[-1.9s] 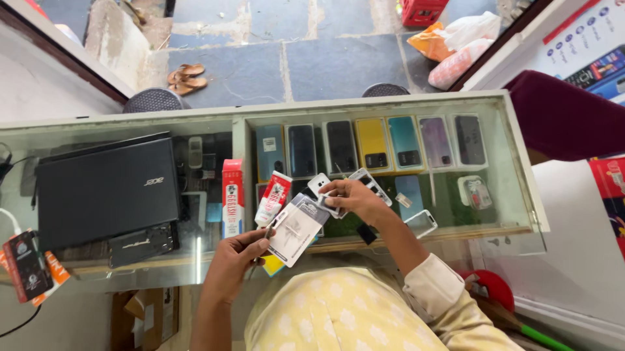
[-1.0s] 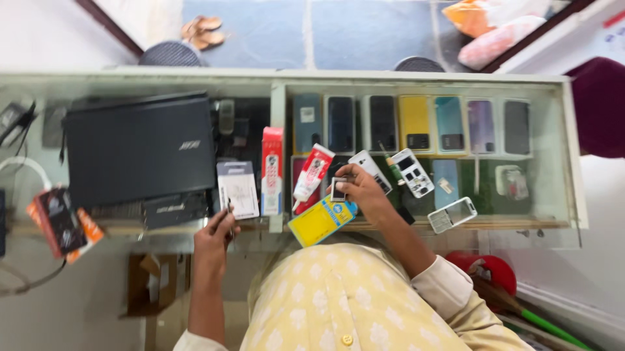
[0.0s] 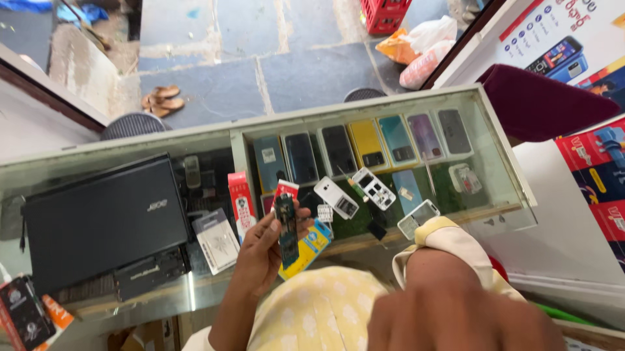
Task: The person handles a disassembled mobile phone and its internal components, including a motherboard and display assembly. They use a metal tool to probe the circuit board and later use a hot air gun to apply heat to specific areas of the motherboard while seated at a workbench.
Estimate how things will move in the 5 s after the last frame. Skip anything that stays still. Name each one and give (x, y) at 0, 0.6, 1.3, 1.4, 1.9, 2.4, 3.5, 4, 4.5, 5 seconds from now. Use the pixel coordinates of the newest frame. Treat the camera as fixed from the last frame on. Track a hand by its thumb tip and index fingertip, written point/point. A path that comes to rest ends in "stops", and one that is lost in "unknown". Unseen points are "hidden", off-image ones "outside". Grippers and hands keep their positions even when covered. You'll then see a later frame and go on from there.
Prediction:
green phone motherboard with display: (287, 231) (282, 218) (300, 203) (302, 203) (309, 205) (313, 213) (331, 220) (330, 220) (317, 209) (327, 201)
small phone battery: hidden hidden (351, 191) (351, 193) (343, 202) (327, 218) (340, 225) (340, 225) (329, 221) hidden
left hand: (277, 218)/(295, 204) (261, 207)/(286, 189) (278, 196)/(304, 173) (281, 196)/(307, 172) (289, 201)/(311, 173) (294, 220)/(312, 180) (310, 230)/(332, 187) (317, 234)/(331, 191) (319, 213)/(311, 181) (334, 214)/(311, 184)
right hand: outside (316, 304)/(313, 257) (364, 187)/(357, 181) (360, 191)/(356, 184) (348, 209)/(358, 193) (327, 233)/(332, 220) (338, 239)/(347, 222) (339, 237)/(348, 221) (327, 236)/(330, 211) (335, 214)/(336, 208)

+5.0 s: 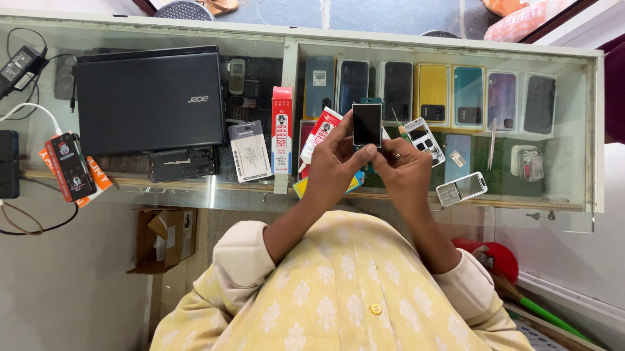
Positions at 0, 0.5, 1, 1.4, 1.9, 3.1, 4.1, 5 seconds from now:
green phone motherboard with display: (367, 135) (364, 152) (370, 152) (369, 148) (390, 148) (439, 133) (438, 128) (439, 126)
left hand: (373, 149)/(355, 111) (370, 172)/(350, 113) (374, 170)/(364, 117) (371, 167)/(362, 115) (391, 166)/(384, 110) (441, 149)/(427, 97) (440, 142)/(426, 92) (442, 141)/(428, 91)
right hand: (372, 150)/(374, 145) (374, 167)/(370, 158) (377, 168)/(373, 159) (393, 155)/(386, 148) (490, 139)/(501, 133) (468, 149)/(469, 146) (465, 144)/(466, 143) (465, 143)/(467, 143)

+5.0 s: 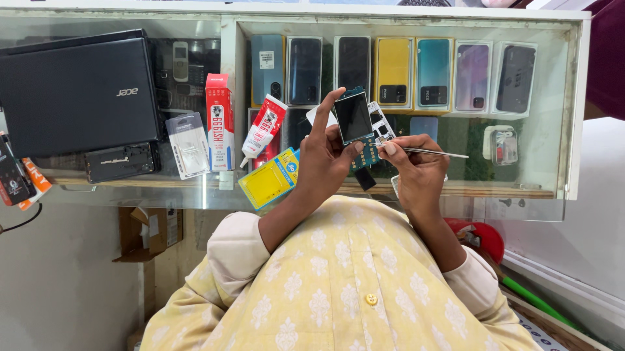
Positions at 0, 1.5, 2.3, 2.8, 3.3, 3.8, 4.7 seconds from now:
metal tweezers: (424, 151) (420, 158) (421, 157) (421, 158) (421, 158) (421, 159) (391, 147)
right hand: (392, 144)/(395, 144) (389, 148)/(393, 147) (391, 148)/(395, 146) (390, 148)/(395, 147) (391, 148)/(395, 147) (391, 149)/(395, 147) (374, 158)/(372, 153)

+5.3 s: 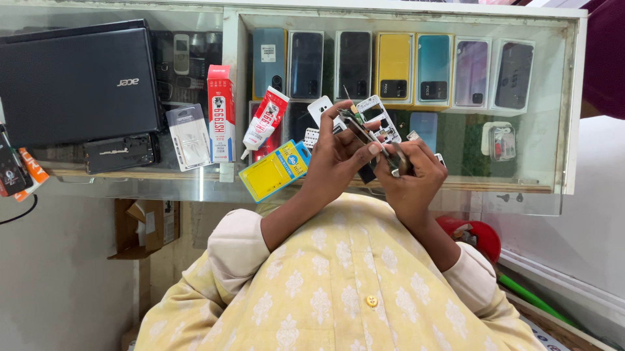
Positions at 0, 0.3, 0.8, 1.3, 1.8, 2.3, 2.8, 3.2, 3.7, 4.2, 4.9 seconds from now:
green phone motherboard with display: (366, 138) (362, 143) (365, 161) (363, 164) (360, 175) (357, 177) (363, 177) (382, 146) (392, 138) stops
small phone battery: hidden hidden (377, 166) (375, 170) (375, 183) (375, 186) (377, 185) hidden hidden hidden hidden
metal tweezers: (400, 161) (391, 168) (397, 201) (407, 196) (395, 216) (394, 220) (398, 216) (418, 167) (432, 154) (434, 158) (431, 154)
left hand: (375, 147)/(352, 103) (370, 150)/(357, 109) (374, 185)/(367, 130) (372, 190)/(369, 131) (357, 202)/(342, 133) (358, 206)/(340, 134) (364, 204)/(368, 147) (395, 162)/(384, 113) (401, 150)/(382, 106) (403, 155)/(382, 111) (405, 156)/(384, 110)
right hand: (380, 153)/(391, 149) (378, 158)/(387, 151) (370, 180)/(391, 171) (387, 187)/(388, 170) (375, 200)/(380, 181) (374, 205)/(381, 182) (376, 210)/(382, 183) (398, 173)/(394, 153) (421, 159)/(406, 148) (420, 164)/(407, 155) (419, 165)/(407, 153)

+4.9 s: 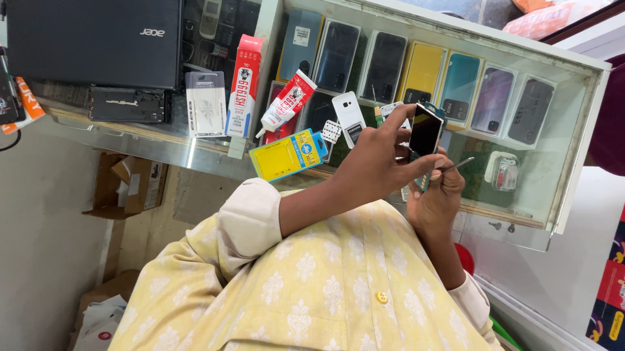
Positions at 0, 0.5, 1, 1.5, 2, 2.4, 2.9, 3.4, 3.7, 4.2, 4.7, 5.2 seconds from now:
green phone motherboard with display: (425, 142) (418, 146) (408, 144) (409, 145) (398, 156) (394, 155) (392, 143) (386, 136) (384, 132) (383, 131) (371, 135) (375, 141)
metal tweezers: (455, 167) (449, 174) (417, 179) (436, 167) (433, 159) (429, 155) (434, 151) (443, 170) (438, 171) (434, 167) (418, 166) (418, 172)
left hand: (440, 162)/(426, 113) (432, 161)/(416, 117) (423, 159)/(404, 120) (422, 167)/(404, 121) (389, 176)/(404, 109) (388, 172)/(401, 116) (385, 163)/(394, 104) (383, 155)/(384, 98) (381, 152)/(379, 93) (381, 150)/(378, 91) (370, 153)/(363, 101) (373, 161)/(366, 107)
right hand: (441, 175)/(431, 161) (433, 176)/(429, 156) (406, 165)/(412, 156) (407, 160)/(410, 158) (395, 171)/(397, 160) (391, 169)/(392, 156) (414, 157)/(415, 156) (440, 159)/(422, 156) (416, 160)/(416, 153) (416, 158)/(412, 151) (402, 158)/(399, 153) (404, 165)/(401, 161)

